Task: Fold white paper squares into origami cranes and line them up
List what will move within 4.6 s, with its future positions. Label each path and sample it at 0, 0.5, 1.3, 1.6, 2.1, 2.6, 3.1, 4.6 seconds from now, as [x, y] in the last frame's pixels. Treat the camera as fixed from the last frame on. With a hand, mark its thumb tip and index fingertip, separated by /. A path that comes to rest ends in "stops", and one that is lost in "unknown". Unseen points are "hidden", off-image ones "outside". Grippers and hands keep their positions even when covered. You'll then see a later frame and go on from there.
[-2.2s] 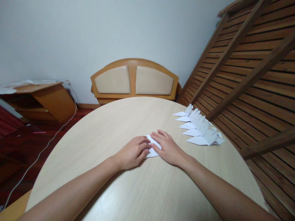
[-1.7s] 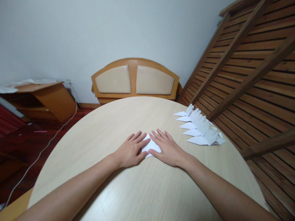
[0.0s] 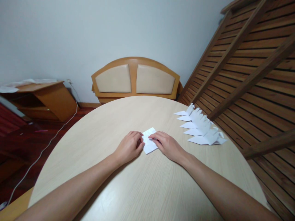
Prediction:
partly folded white origami paper: [149, 141] [148, 140] [148, 140] [149, 140] [148, 143] [151, 145] stops
left hand: [144, 143]/[143, 144] [144, 142]/[147, 138] [141, 140]/[145, 141] [145, 144]/[145, 141] [145, 147]/[146, 143] [145, 157]/[150, 141] [145, 158]/[152, 143] [144, 153]/[156, 147]
right hand: [154, 140]/[148, 139] [151, 155]/[146, 140] [158, 148]/[152, 144] [157, 153]/[150, 150] [159, 145]/[151, 142] [162, 150]/[153, 146] [159, 145]/[156, 146] [151, 153]/[149, 132]

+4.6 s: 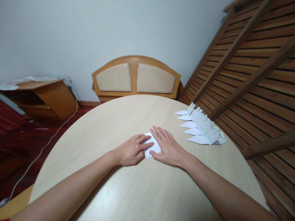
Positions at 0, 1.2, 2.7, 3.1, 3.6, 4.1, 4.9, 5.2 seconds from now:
left hand: [144, 151]/[156, 145] [146, 152]/[155, 143] [148, 155]/[154, 135] [148, 155]/[152, 132] [148, 151]/[152, 131] [146, 143]/[149, 131] [144, 139]/[149, 136] [143, 141]/[143, 137]
right hand: [151, 152]/[150, 131] [160, 154]/[156, 135] [154, 142]/[151, 130] [155, 142]/[151, 133] [159, 142]/[153, 137] [162, 142]/[159, 142] [159, 139]/[157, 140] [158, 138]/[159, 140]

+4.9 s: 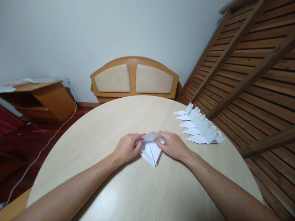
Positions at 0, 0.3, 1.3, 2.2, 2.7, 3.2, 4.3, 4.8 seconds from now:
partly folded white origami paper: [152, 149] [152, 150] [151, 153] [152, 154] [150, 157] [153, 161] [154, 152] [147, 157]
left hand: [143, 140]/[147, 137] [142, 142]/[142, 138] [145, 139]/[145, 142] [146, 140]/[147, 140] [148, 142]/[146, 137] [151, 146]/[148, 146] [147, 142]/[145, 142] [144, 137]/[140, 143]
right hand: [157, 140]/[156, 140] [156, 139]/[157, 141] [153, 138]/[158, 143] [154, 142]/[153, 140] [153, 138]/[151, 137] [153, 136]/[152, 140] [156, 138]/[156, 136] [147, 148]/[149, 142]

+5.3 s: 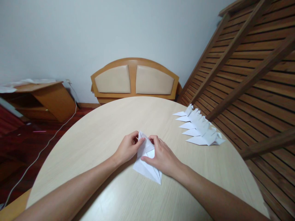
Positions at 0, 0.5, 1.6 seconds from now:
partly folded white origami paper: [147, 159] [147, 157] [144, 153]
left hand: [146, 137]/[143, 142] [141, 131]/[141, 131] [136, 131]/[135, 132]
right hand: [144, 158]/[147, 141] [146, 156]/[145, 138] [144, 162]/[140, 142]

